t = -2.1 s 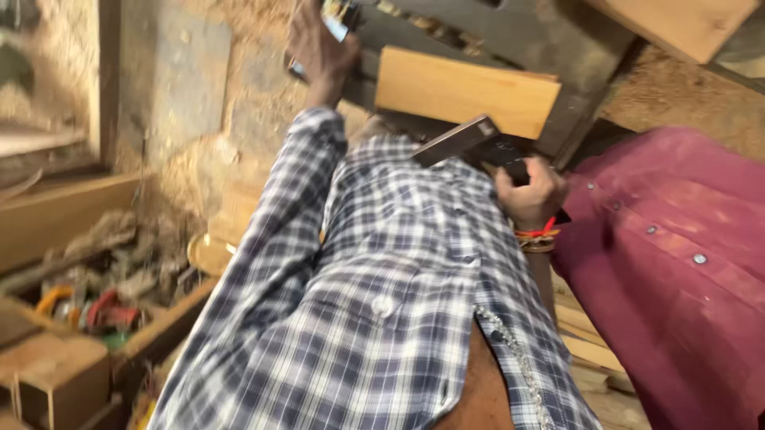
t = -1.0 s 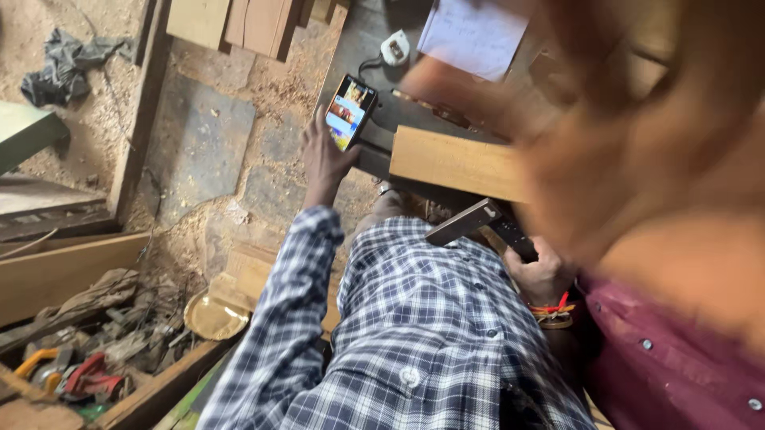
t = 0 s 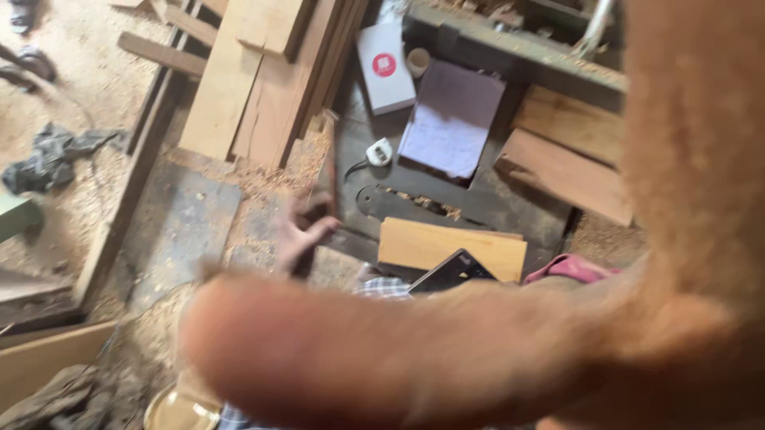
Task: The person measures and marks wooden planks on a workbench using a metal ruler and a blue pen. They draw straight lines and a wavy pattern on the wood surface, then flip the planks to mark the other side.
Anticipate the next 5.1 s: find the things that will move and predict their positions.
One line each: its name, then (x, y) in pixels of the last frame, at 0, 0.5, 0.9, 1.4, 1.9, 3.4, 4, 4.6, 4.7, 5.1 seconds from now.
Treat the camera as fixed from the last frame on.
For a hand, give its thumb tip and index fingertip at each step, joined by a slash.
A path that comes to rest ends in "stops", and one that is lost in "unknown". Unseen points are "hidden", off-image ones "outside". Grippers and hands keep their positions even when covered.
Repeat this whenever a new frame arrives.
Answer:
smartphone: (331, 167) (258, 3) outside hidden hidden hidden hidden hidden hidden hidden
metal try square ruler: (460, 263) (441, 256) (472, 245) (439, 224) (365, 197) (470, 217) (483, 230) (482, 228) stops
light yellow wooden plank: (452, 248) (452, 248) (452, 248) (452, 248) (443, 249) (454, 233) (462, 234) (463, 232) (460, 230) (456, 229)
blue pen: hidden hidden hidden hidden hidden hidden outside (521, 219) (521, 224) (529, 252)
left hand: (337, 223)/(314, 192) (257, 46)/(222, 3) (263, 27)/outside (410, 211)/(422, 239) (349, 264)/(353, 226) (451, 263)/(452, 258) (464, 256)/(466, 251) (465, 258)/(469, 249) (462, 257)/(466, 250) (455, 256)/(460, 247)
right hand: (480, 230)/(489, 221) (498, 262)/(510, 252) (490, 281)/(502, 274) (471, 257)/(503, 247) (456, 279)/(457, 216) (599, 429)/(623, 429) outside (522, 224)/(518, 223) (518, 230)/(515, 234) (542, 231)/(532, 230)

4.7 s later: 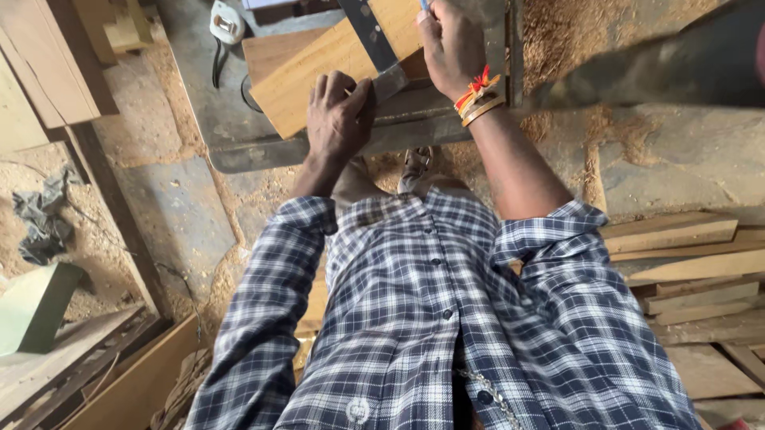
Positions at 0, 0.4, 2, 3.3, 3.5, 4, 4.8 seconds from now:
metal try square ruler: (375, 45) (369, 48) (363, 40) (329, 53) (335, 54) (331, 57) (327, 57)
light yellow wooden plank: (338, 62) (335, 63) (321, 65) (303, 77) (300, 80) (304, 88) (300, 93)
blue pen: (424, 6) (450, 41) hidden (386, 79) (392, 95) (398, 90) (400, 87)
left hand: (371, 97)/(369, 85) (363, 101)/(361, 86) (358, 101)/(357, 88) (369, 93)/(379, 95) (373, 90)/(385, 93) (364, 91)/(375, 89) (360, 94)/(368, 89)
right hand: (423, 17)/(426, 27) outside/(441, 5) unknown

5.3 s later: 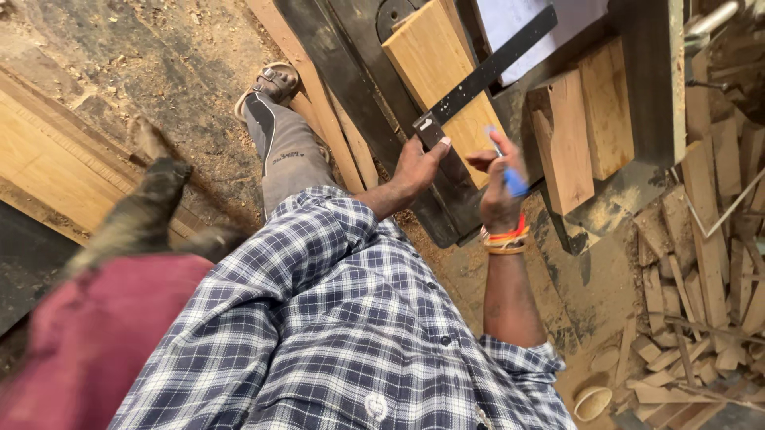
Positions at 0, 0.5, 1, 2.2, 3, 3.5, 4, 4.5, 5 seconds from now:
metal try square ruler: (461, 96) (456, 99) (453, 104) (515, 267) (513, 59) (500, 28) (496, 34) (491, 38) (484, 44)
light yellow wooden plank: (448, 93) (448, 93) (448, 93) (484, 113) (499, 95) (487, 68) (493, 77) (491, 79) (494, 91)
blue pen: (504, 162) (507, 67) (497, 64) (471, 295) (512, 143) (515, 130) (517, 131) (553, 105) outside
left hand: (446, 142)/(442, 141) (446, 142)/(440, 139) (446, 143)/(441, 141) (470, 127)/(483, 129) (468, 120)/(463, 114) (466, 76)/(465, 78) (466, 81)/(462, 80) (467, 77)/(464, 73) (466, 77)/(464, 75)
right hand: (489, 154)/(481, 140) (480, 66)/(478, 71) (478, 58)/(476, 70) (460, 272)/(482, 271) (472, 148)/(500, 120) (478, 135)/(495, 111) (480, 137)/(499, 119) (531, 99)/(524, 79) outside

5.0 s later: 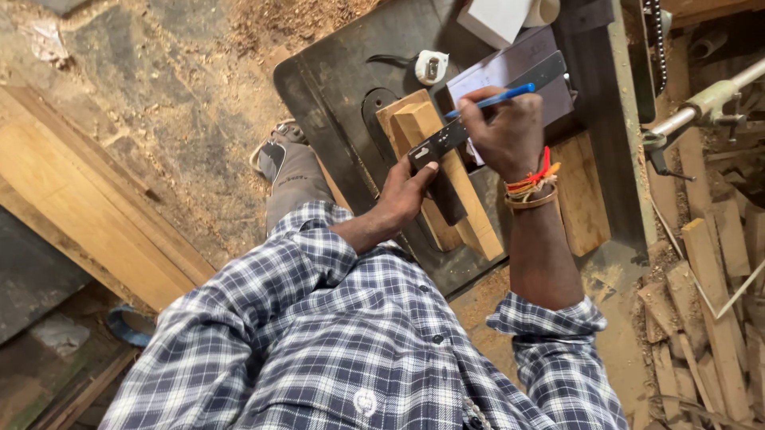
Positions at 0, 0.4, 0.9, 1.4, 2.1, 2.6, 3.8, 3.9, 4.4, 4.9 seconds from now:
metal try square ruler: (449, 137) (454, 130) (390, 135) (426, 154) (423, 146) (424, 148) (424, 177) (419, 206) (388, 236) (381, 236)
light yellow wooden plank: (454, 179) (454, 178) (431, 182) (417, 183) stops
blue pen: (491, 100) (525, 152) (444, 232) (414, 236) (420, 237) (441, 228) (464, 155) (449, 161) (436, 166) (459, 187)
left hand: (432, 165)/(434, 160) (430, 165)/(428, 158) (359, 177)/(362, 175) (393, 186)/(397, 183) (392, 178)/(393, 171) (392, 177)/(391, 170) (396, 195)/(396, 184) (386, 212)/(391, 205) (358, 222)/(360, 223) (359, 224)/(360, 223)
right hand: (459, 102)/(461, 104) (501, 141)/(501, 128) (418, 225)/(447, 204) (396, 232)/(404, 207) (399, 233)/(405, 215) (424, 208)/(423, 192) (432, 138)/(438, 134) (423, 148)/(425, 142) (417, 154)/(413, 148) (434, 159)/(431, 155)

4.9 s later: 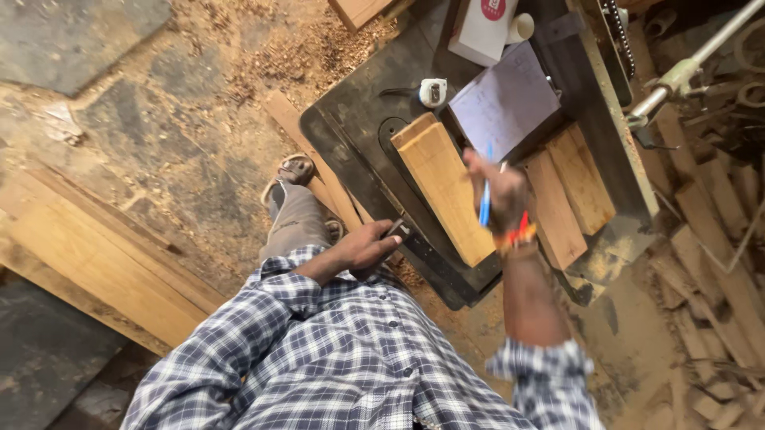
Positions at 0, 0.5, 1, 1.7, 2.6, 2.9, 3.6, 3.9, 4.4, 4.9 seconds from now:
metal try square ruler: (415, 244) (444, 276) (415, 231) (412, 200) stops
light yellow wooden plank: (448, 195) (463, 193) (466, 195) (473, 177) (463, 176) stops
blue pen: (486, 188) (452, 305) (462, 262) (515, 242) (491, 208) (488, 205) (489, 207) (492, 209) (487, 208) (493, 210)
left hand: (397, 237)/(396, 236) (454, 234)/(460, 216) (391, 223)/(393, 200) (421, 176)/(457, 136) (442, 152)/(462, 138) (442, 155)/(461, 139) (432, 161)/(462, 140) stops
right hand: (460, 168)/(456, 164) (443, 291)/(455, 290) (441, 251)/(472, 244) (512, 224)/(518, 212) (479, 185)/(484, 179) (477, 184)/(481, 178) (479, 184)/(481, 180) (480, 185)/(481, 182) (477, 186)/(479, 181) (483, 188)/(484, 183)

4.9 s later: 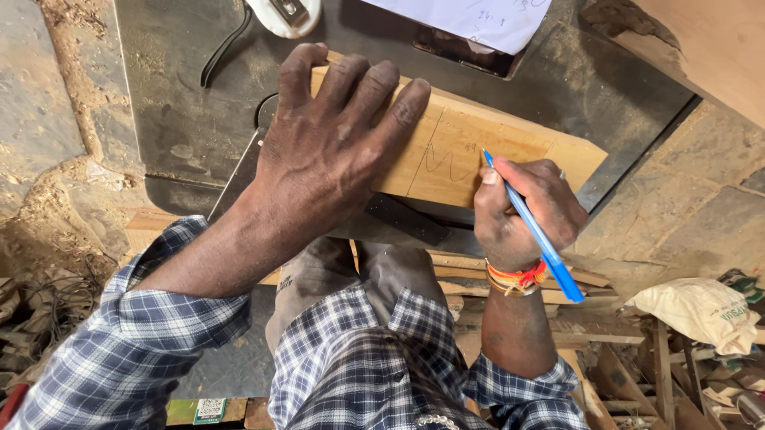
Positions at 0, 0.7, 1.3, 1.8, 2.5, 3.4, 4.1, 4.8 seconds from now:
blue pen: (533, 225) (536, 229) (550, 237) (549, 237) (536, 229) (543, 231) (543, 238) (545, 238)
right hand: (502, 166)/(501, 157) (501, 165)/(502, 157) (510, 172)/(512, 165) (511, 172)/(517, 167) (508, 169)/(513, 162) (516, 170)/(523, 163) (515, 177)/(522, 171) (520, 184)/(525, 177)

